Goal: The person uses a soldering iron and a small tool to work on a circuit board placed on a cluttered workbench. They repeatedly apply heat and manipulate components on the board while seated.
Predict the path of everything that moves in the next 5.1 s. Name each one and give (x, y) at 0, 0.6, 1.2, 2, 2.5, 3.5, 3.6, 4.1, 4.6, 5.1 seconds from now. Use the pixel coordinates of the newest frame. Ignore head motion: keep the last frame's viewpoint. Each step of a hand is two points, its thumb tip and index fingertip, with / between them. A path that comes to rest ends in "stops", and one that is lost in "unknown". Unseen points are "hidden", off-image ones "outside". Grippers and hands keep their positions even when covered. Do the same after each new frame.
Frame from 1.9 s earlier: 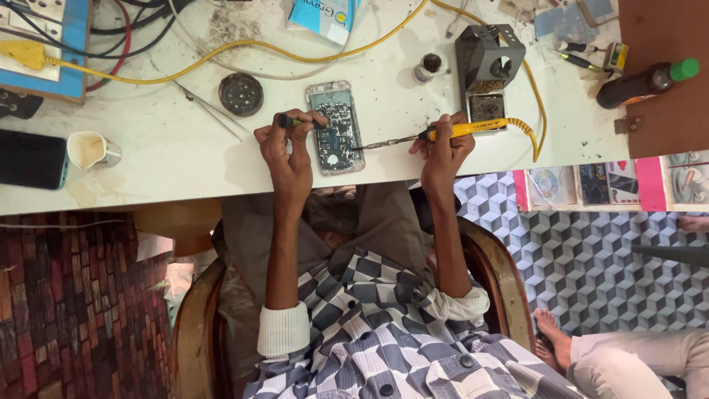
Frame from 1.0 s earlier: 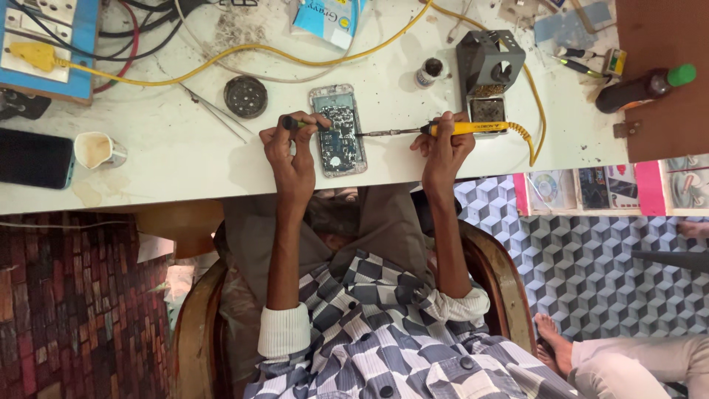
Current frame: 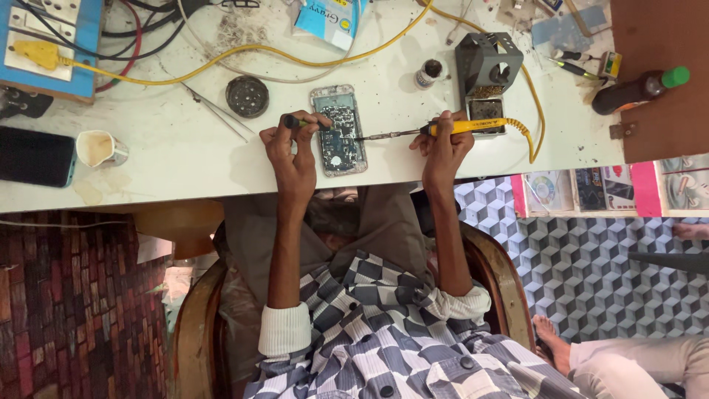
right hand: (449, 111)/(439, 128) (449, 111)/(435, 123) (446, 114)/(436, 128) (469, 111)/(443, 119) (457, 113)/(438, 123) (448, 110)/(432, 118) stops

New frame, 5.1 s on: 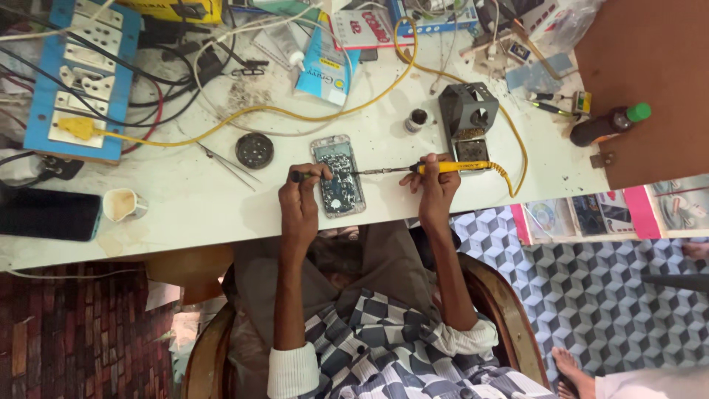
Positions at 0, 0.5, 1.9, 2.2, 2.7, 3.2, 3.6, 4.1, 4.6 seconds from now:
small dark screwdriver: (305, 176) (306, 176) (306, 178) (311, 177) (307, 176) (308, 176) (308, 178) (311, 185) (327, 184)
left hand: (311, 172)/(320, 174) (312, 173)/(319, 176) (313, 175)/(320, 177) (315, 176)/(323, 177) (313, 173)/(321, 177) (313, 173)/(320, 176) (313, 175)/(320, 177) (316, 180)/(324, 177) (327, 180)/(335, 175)

